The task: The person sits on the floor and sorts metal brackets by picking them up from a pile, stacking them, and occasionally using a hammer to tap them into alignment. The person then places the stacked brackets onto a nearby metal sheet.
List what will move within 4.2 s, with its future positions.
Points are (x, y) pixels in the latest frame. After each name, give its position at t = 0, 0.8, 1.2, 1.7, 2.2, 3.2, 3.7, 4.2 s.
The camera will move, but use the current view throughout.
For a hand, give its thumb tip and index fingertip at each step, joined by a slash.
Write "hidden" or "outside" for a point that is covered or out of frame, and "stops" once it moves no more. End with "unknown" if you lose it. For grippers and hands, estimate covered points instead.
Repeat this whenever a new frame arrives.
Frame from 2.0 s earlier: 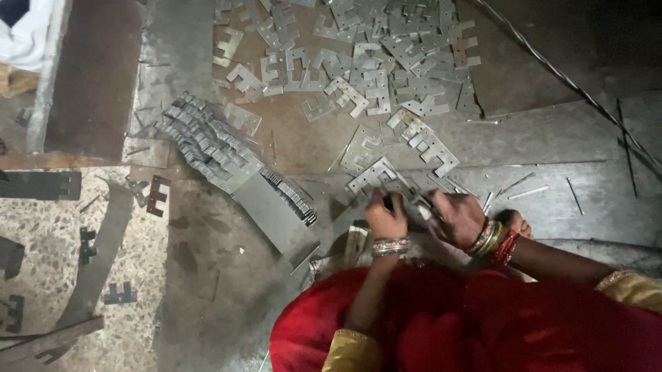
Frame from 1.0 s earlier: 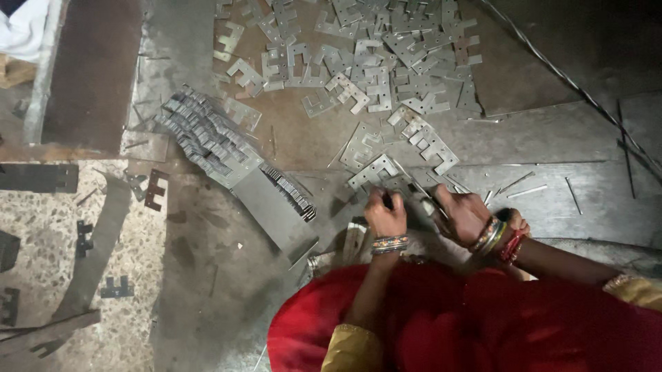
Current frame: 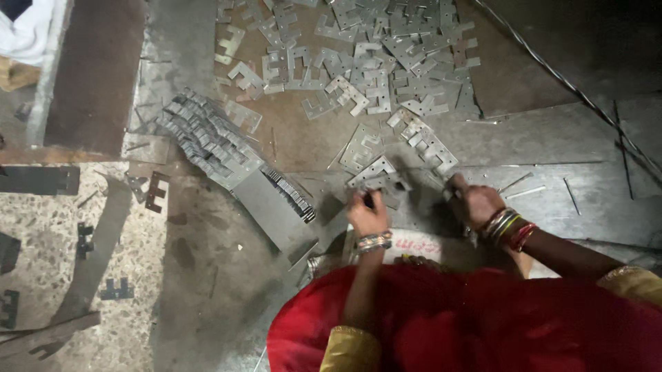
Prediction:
large E-shaped metal striking plate: (455, 196) (488, 135) (459, 129) (412, 174) (417, 192) (420, 189) (417, 173) (419, 192)
left hand: (376, 190)/(363, 192) (415, 161)/(405, 152) (388, 185)/(376, 189) (393, 185)/(391, 187) (396, 185)/(394, 193) (401, 185)/(391, 189) stops
right hand: (454, 197)/(455, 186) (487, 161)/(501, 155) (467, 164)/(464, 155) (435, 205)/(438, 190) (429, 205)/(432, 182) (434, 197)/(436, 184) (439, 197)/(445, 183) (431, 199)/(437, 184)

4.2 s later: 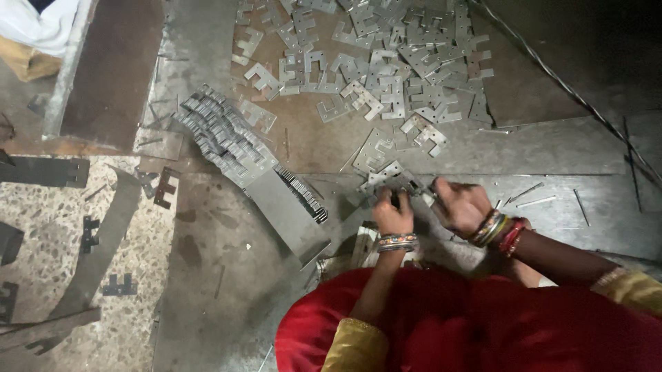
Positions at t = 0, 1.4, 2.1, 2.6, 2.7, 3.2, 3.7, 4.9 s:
large E-shaped metal striking plate: (426, 194) (535, 162) stops
small stack of E-shaped brackets: (385, 181) (383, 192) (384, 195) (374, 200) (373, 202) (370, 209) (369, 212) (359, 217)
left hand: (403, 189)/(395, 192) (384, 200)/(365, 196) (373, 208)/(368, 199) (359, 197)/(366, 185) (352, 193)/(365, 187) (375, 216)/(346, 194) (356, 201)/(354, 198) (332, 202)/(345, 197)
right hand: (436, 203)/(442, 189) (443, 153)/(463, 122) (456, 155)/(433, 137) (455, 159)/(436, 156) (427, 164)/(416, 163) (405, 186)/(395, 167) (411, 202)/(388, 197) (393, 195)/(392, 178)

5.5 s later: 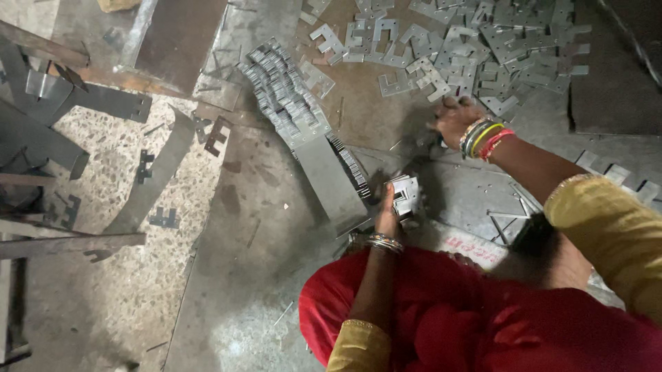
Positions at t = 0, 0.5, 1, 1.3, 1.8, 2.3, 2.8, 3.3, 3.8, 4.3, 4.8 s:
small stack of E-shaped brackets: (404, 196) (403, 206) (408, 204) (409, 209) (413, 204) (411, 201) (419, 210) (410, 203) (410, 202) (416, 198) (414, 203)
dull grey E-shaped bracket: (424, 135) (422, 133) (398, 183) hidden hidden hidden hidden hidden hidden hidden hidden
left hand: (387, 186)/(406, 187) (381, 189)/(407, 188) (376, 192)/(408, 186) (380, 189)/(413, 186) (382, 187)/(414, 184) (411, 201)/(412, 191) (385, 184)/(415, 180) (386, 184)/(416, 188) (394, 190)/(414, 193) (404, 186)/(422, 188) (407, 191)/(422, 192)
right hand: (454, 131)/(446, 124) (430, 142)/(411, 131) (442, 165)/(439, 142) (474, 147)/(496, 130) (455, 178)/(441, 165) (461, 144)/(474, 127) (455, 193)/(441, 182) (481, 125)/(478, 106) (571, 46)/(581, 47) (513, 56)/(521, 51) (481, 131)/(473, 115)

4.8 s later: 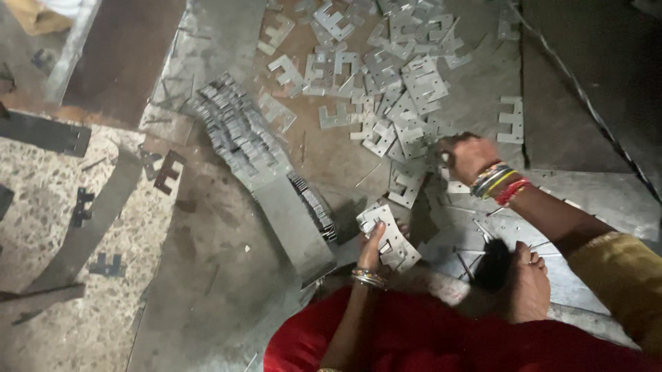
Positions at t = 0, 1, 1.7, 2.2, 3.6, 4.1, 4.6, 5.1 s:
left hand: (380, 224)/(394, 224) (371, 219)/(390, 219) (352, 220)/(386, 214) (344, 224)/(381, 217) (361, 223)/(375, 217) (358, 222)/(373, 214) (346, 223)/(375, 222) (334, 225)/(380, 218)
right hand: (448, 163)/(440, 148) (447, 187)/(441, 171) (431, 198)/(411, 177) (420, 197)/(408, 187) (445, 210)/(433, 209) (416, 148)/(416, 116) (401, 96)/(408, 62) (428, 150)/(425, 123)

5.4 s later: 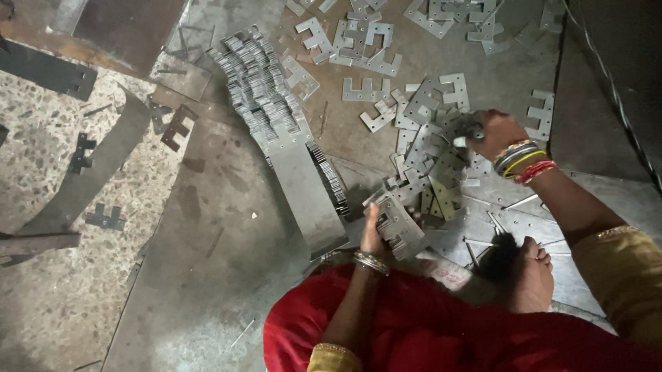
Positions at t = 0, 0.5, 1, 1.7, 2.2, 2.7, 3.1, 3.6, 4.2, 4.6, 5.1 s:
small stack of E-shaped brackets: (395, 224) (392, 220) (397, 224) (393, 216) (398, 219) (391, 215) (396, 218) (392, 215) (390, 215) (389, 211) (394, 210)
left hand: (369, 203)/(406, 206) (381, 205)/(400, 204) (363, 201)/(397, 205) (381, 200)/(399, 204) (373, 199)/(396, 200) (381, 205)/(393, 204) (380, 201)/(399, 203) (365, 197)/(400, 197) (369, 196)/(395, 196) (372, 198)/(385, 191) (381, 199)/(394, 193)
right hand: (464, 140)/(481, 120) (472, 154)/(472, 140) (465, 158)/(454, 153) (448, 194)/(464, 166) (426, 177)/(407, 160) (439, 162)/(428, 150) (431, 187)/(417, 168) (434, 233)/(439, 211) (447, 201)/(445, 175) (413, 230)/(416, 205) (458, 193)/(452, 185)

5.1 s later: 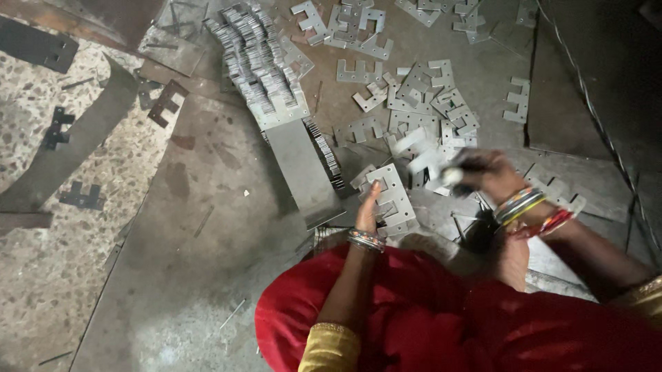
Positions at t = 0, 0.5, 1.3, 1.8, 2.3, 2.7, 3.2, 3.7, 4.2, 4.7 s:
left hand: (374, 186)/(386, 181) (372, 181)/(389, 181) (372, 187)/(385, 182) (369, 182)/(389, 180) (371, 182)/(390, 181) (376, 185)/(389, 185) (367, 186)/(383, 183) (368, 186)/(396, 190) (372, 189)/(386, 185) (373, 191)/(390, 189)
right hand: (454, 177)/(447, 170) (511, 150)/(518, 127) (452, 173)/(443, 156) (485, 164)/(471, 153) (466, 166)/(434, 160) (444, 177)/(442, 157) (427, 153)/(413, 129) (475, 130)/(478, 110) (466, 145)/(451, 130) (445, 162)/(464, 132)

